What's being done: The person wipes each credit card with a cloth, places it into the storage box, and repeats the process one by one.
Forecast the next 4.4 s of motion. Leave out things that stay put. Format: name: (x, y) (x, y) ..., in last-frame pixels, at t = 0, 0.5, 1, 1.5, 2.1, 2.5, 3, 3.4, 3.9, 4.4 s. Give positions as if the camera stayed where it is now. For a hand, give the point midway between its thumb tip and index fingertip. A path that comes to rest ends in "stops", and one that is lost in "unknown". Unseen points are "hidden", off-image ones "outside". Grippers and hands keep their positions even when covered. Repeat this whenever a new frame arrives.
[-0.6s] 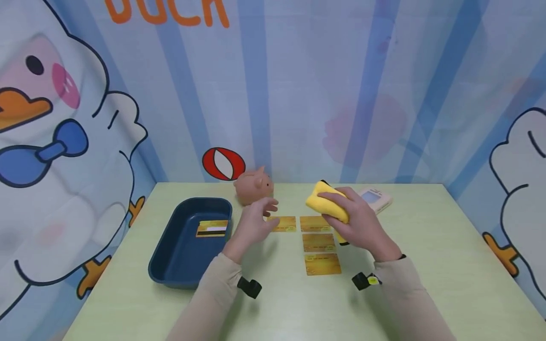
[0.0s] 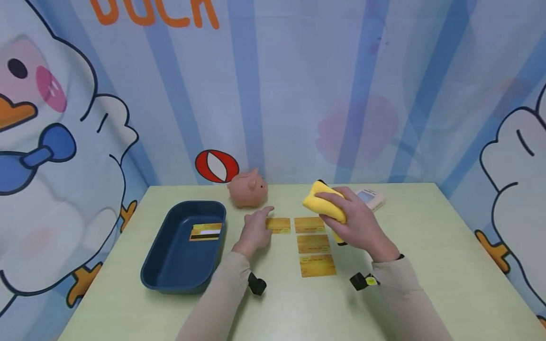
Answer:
yellow cleaning cloth: (324, 202) (323, 202) (321, 204) (319, 204) (320, 205) (310, 209) (298, 218) (299, 217) (306, 213) (313, 209)
gold credit card: (277, 225) (274, 226) (275, 226) (274, 225) (274, 213) (283, 215) (284, 214) (285, 213) (286, 212) (281, 209)
left hand: (272, 215) (269, 218) (269, 221) (269, 220) (271, 207) (278, 208) (293, 218) (292, 212) (283, 204) (275, 201)
right hand: (315, 204) (314, 206) (311, 207) (310, 208) (309, 208) (301, 214) (291, 224) (292, 222) (299, 217) (307, 212)

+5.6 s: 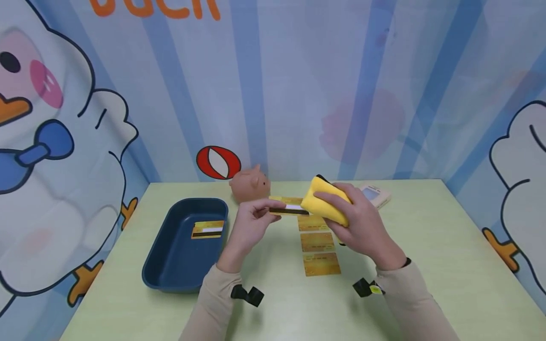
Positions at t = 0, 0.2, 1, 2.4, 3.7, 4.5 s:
yellow cleaning cloth: (325, 201) (326, 200) (308, 211) (310, 212) (325, 201) (327, 199)
gold credit card: (288, 207) (289, 206) hidden (291, 211) (199, 213) (205, 238)
left hand: (281, 206) (284, 207) (293, 208) (288, 205) (201, 209) (204, 232)
right hand: (316, 205) (316, 204) (302, 215) (304, 216) (318, 204) (320, 203)

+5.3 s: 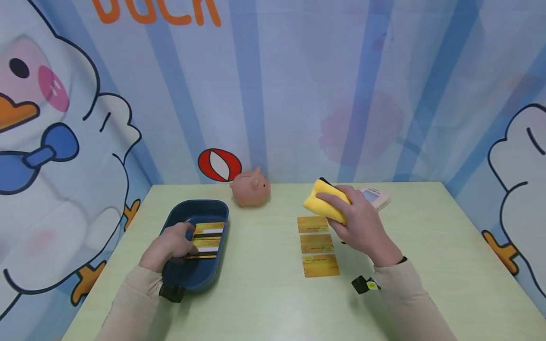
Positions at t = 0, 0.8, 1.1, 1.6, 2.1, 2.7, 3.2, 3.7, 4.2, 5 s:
yellow cleaning cloth: (326, 201) (329, 200) (331, 198) stops
left hand: (201, 235) (208, 223) (235, 207) (288, 219) (307, 246) (309, 263) (307, 263) (309, 259) stops
right hand: (318, 204) (322, 203) (323, 201) (328, 199) stops

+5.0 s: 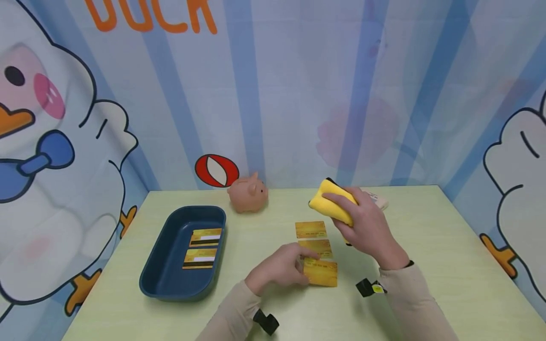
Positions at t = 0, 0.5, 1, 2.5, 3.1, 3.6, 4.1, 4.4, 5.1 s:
yellow cleaning cloth: (332, 202) (331, 202) (314, 213) (304, 224) (314, 218) (319, 215) (322, 211) (324, 210) (327, 208)
gold credit card: (319, 273) (313, 250) (305, 234) hidden (295, 220) (288, 216) stops
left hand: (310, 263) (302, 241) (295, 226) (294, 218) (287, 212) (280, 208) stops
right hand: (325, 204) (323, 205) (307, 217) (296, 227) (305, 221) (309, 219) (311, 216) (312, 214) (315, 213)

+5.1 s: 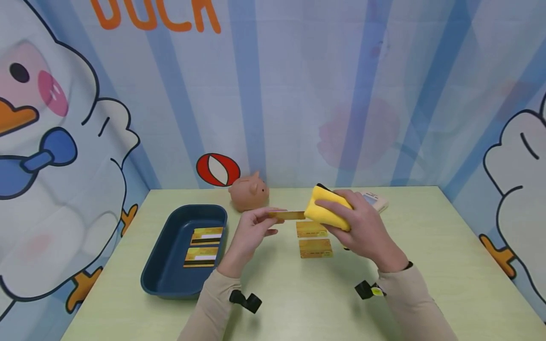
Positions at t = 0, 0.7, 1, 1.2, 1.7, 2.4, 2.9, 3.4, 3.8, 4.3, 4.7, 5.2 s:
yellow cleaning cloth: (328, 207) (328, 207) (326, 209) (324, 209) (314, 216) (301, 226) (303, 226) (314, 219) (319, 216) (324, 211) stops
gold credit card: (288, 215) (291, 216) (291, 220) (290, 219) (295, 222) hidden hidden (292, 221) (288, 218) (285, 216) (275, 212) (257, 208)
left hand: (280, 210) (281, 211) (285, 215) (286, 214) (289, 214) (299, 222) (298, 221) (289, 214) (284, 212) (280, 211) (270, 206) (254, 205)
right hand: (316, 212) (316, 212) (315, 213) (313, 214) (303, 220) (291, 231) (295, 230) (305, 223) (310, 220) (314, 216) stops

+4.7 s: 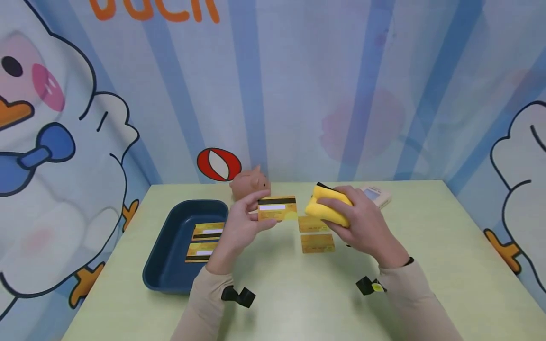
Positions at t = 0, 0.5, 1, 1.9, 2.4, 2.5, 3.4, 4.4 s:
gold credit card: (277, 208) (258, 204) (233, 207) (196, 240) (202, 248) stops
left hand: (272, 202) (255, 201) (233, 202) (198, 231) (203, 236) (202, 236) (205, 219) (303, 234)

